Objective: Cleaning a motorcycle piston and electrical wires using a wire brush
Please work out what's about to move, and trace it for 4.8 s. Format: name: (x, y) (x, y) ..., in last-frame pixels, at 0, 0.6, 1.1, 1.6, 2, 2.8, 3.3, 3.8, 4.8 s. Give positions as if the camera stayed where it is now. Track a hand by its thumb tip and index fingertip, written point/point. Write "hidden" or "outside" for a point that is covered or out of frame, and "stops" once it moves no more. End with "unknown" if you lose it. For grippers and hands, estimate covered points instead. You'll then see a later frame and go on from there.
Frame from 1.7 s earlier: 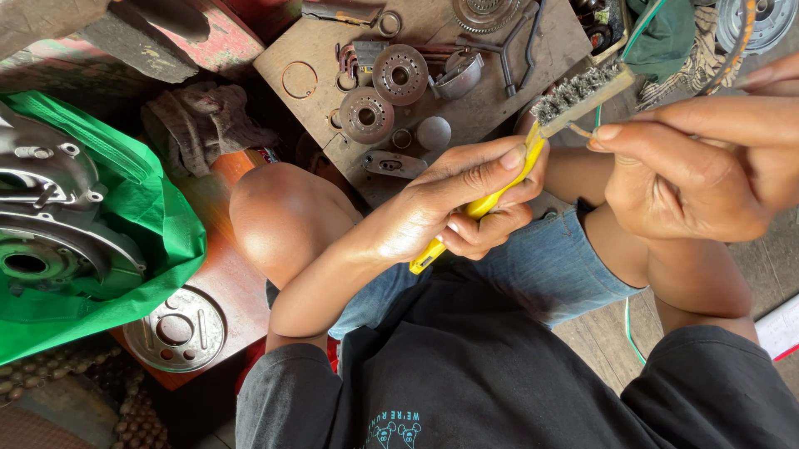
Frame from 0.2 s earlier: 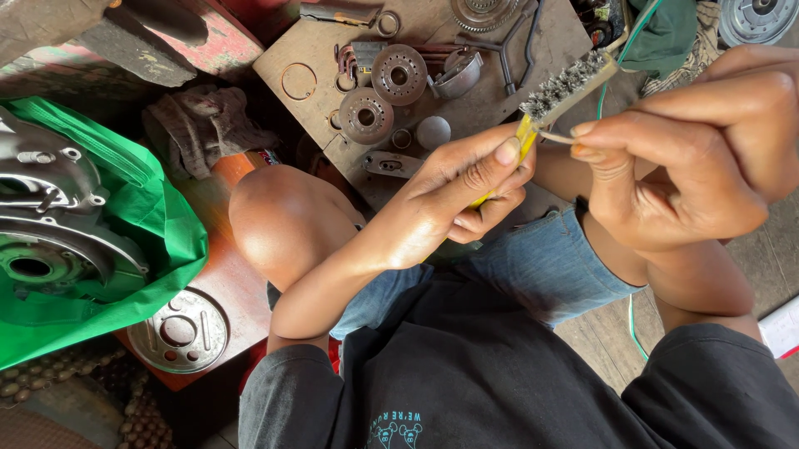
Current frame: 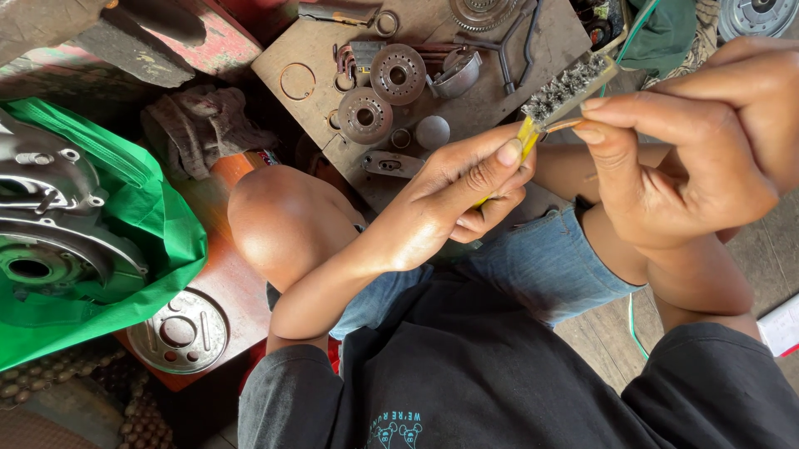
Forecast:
yellow-handled wire brush: (528, 131) (526, 129) (526, 126) (512, 120) (514, 122) (531, 136) (534, 138) (538, 142) (528, 137)
thin metal piston ring: (571, 122) (577, 110) (590, 101) (558, 121) (566, 119) (607, 111) (598, 109) (624, 99) (571, 120)
left hand: (517, 149)/(509, 189) (516, 147)/(514, 182) (514, 144)/(506, 185) (501, 140)/(500, 184) (503, 143)/(502, 184) (517, 155)/(500, 193) (520, 156)/(510, 195) (526, 159)/(511, 199) (517, 153)/(506, 194)
right hand: (592, 126)/(597, 97) (591, 104)/(622, 87) (608, 106)/(642, 85) (560, 143)/(577, 124) (608, 123)/(584, 123) (640, 97)/(639, 83) (622, 100)/(631, 83) (651, 87)/(669, 77) (600, 109)/(617, 102)

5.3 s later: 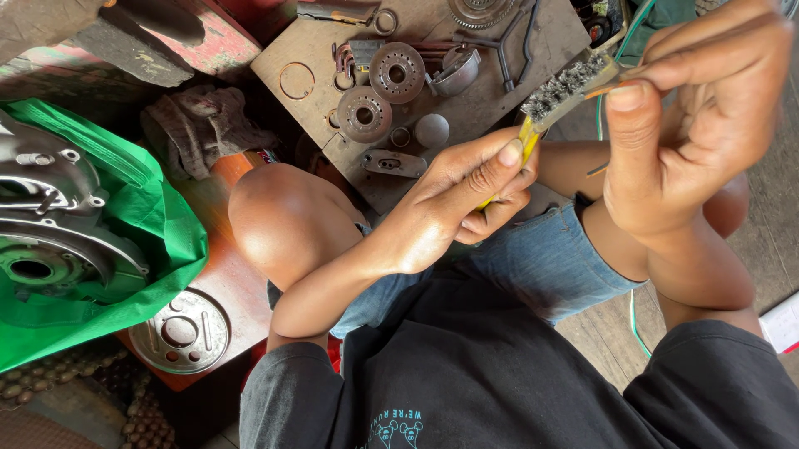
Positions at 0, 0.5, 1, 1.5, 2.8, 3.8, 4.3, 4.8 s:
yellow-handled wire brush: (529, 132) (530, 133) (530, 134) (534, 138) (526, 122) (534, 119) (531, 113) (527, 112)
thin metal piston ring: (602, 91) (589, 94) (561, 120) (613, 97) (590, 85) (597, 80) (586, 77) (573, 76)
left hand: (516, 149)/(502, 191) (518, 151)/(508, 191) (517, 152)/(509, 192) (522, 154)/(508, 194) (519, 140)/(518, 169) (528, 139)/(543, 164) (526, 130)/(518, 162) (527, 131)/(525, 160)
right hand: (630, 81)/(655, 73) (616, 85)/(643, 80) (587, 108)/(609, 105) (646, 89)/(665, 81) (613, 79)/(629, 81) (620, 75)/(623, 73) (608, 75)/(619, 71) (593, 72)/(601, 80)

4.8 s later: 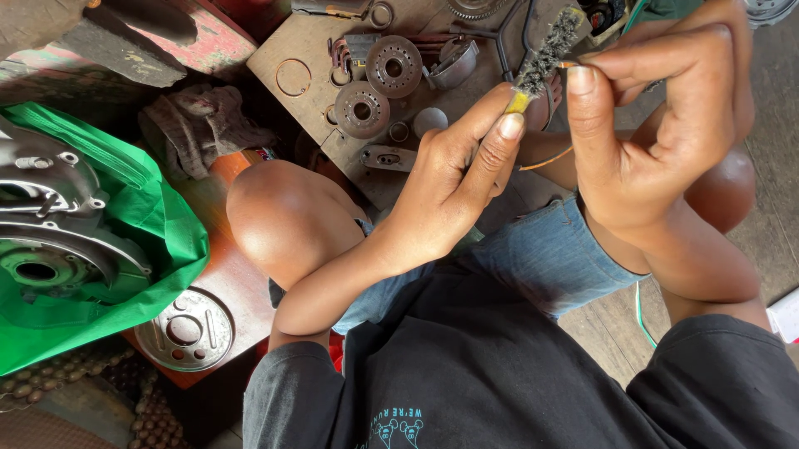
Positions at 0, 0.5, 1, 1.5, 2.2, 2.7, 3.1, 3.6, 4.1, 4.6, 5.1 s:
yellow-handled wire brush: (518, 104) (518, 101) (516, 101) (526, 105) (537, 117) (515, 121) (524, 131) (518, 118) (532, 145) (530, 146) (544, 146)
thin metal piston ring: (567, 65) (564, 66) (559, 68) (562, 70) (602, 88) (595, 91) (598, 89) (573, 80) (549, 65) (658, 77) (622, 110)
left hand: (518, 123)/(518, 153) (517, 123)/(518, 156) (515, 124)/(529, 145) (522, 125)/(511, 163) (534, 132)/(516, 175) (514, 131)/(504, 180) (517, 142)/(503, 191) (512, 133)/(499, 178) (520, 159)/(512, 199) (518, 159)/(499, 202) (539, 163)/(511, 202)
right hand: (586, 60)/(596, 69) (582, 67)/(590, 69) (574, 68)/(586, 82) (583, 67)/(591, 77) (629, 91)/(642, 80) (624, 88)/(628, 73) (626, 93)/(627, 77) (619, 88)/(575, 83) (607, 63)/(561, 76) (690, 70)/(691, 51) (645, 112)/(651, 89)

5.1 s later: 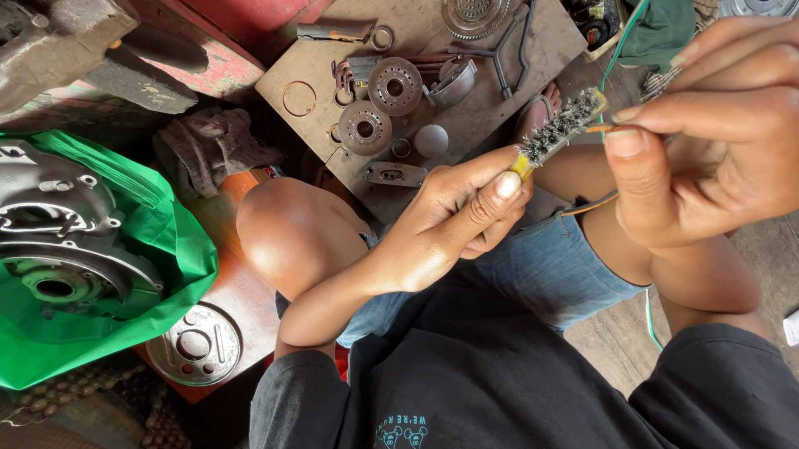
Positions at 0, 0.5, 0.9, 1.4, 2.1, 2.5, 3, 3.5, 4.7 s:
thin metal piston ring: (601, 128) (583, 123) (577, 123) (576, 128) (616, 111) (593, 117) (590, 110) (594, 121) (611, 138)
left hand: (515, 183)/(496, 218) (514, 176)/(508, 208) (515, 176)/(508, 210) (515, 178)/(508, 212) (518, 170)/(507, 210) (520, 172)/(509, 211) (523, 167)/(517, 202) (512, 170)/(505, 167) (520, 186)/(518, 220)
right hand: (620, 131)/(627, 108) (607, 125)/(625, 110) (599, 137)/(623, 121) (587, 146)/(619, 140) (633, 121)/(650, 115) (605, 123)/(610, 119) (614, 101)/(630, 100) (609, 121)/(626, 109) (630, 124)/(655, 126)

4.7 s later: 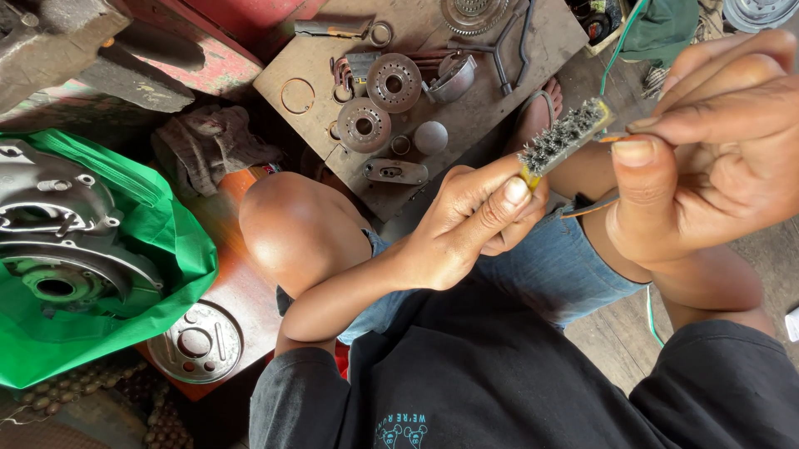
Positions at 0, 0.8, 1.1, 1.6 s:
thin metal piston ring: (612, 138) (605, 149) (601, 153) (592, 142)
left hand: (518, 189)/(517, 222) (529, 186)/(513, 202) (523, 186)/(507, 194) (521, 180)/(505, 186)
right hand: (631, 126)/(657, 126) (618, 151)/(627, 166) (614, 159)/(626, 174) (614, 138)/(638, 140)

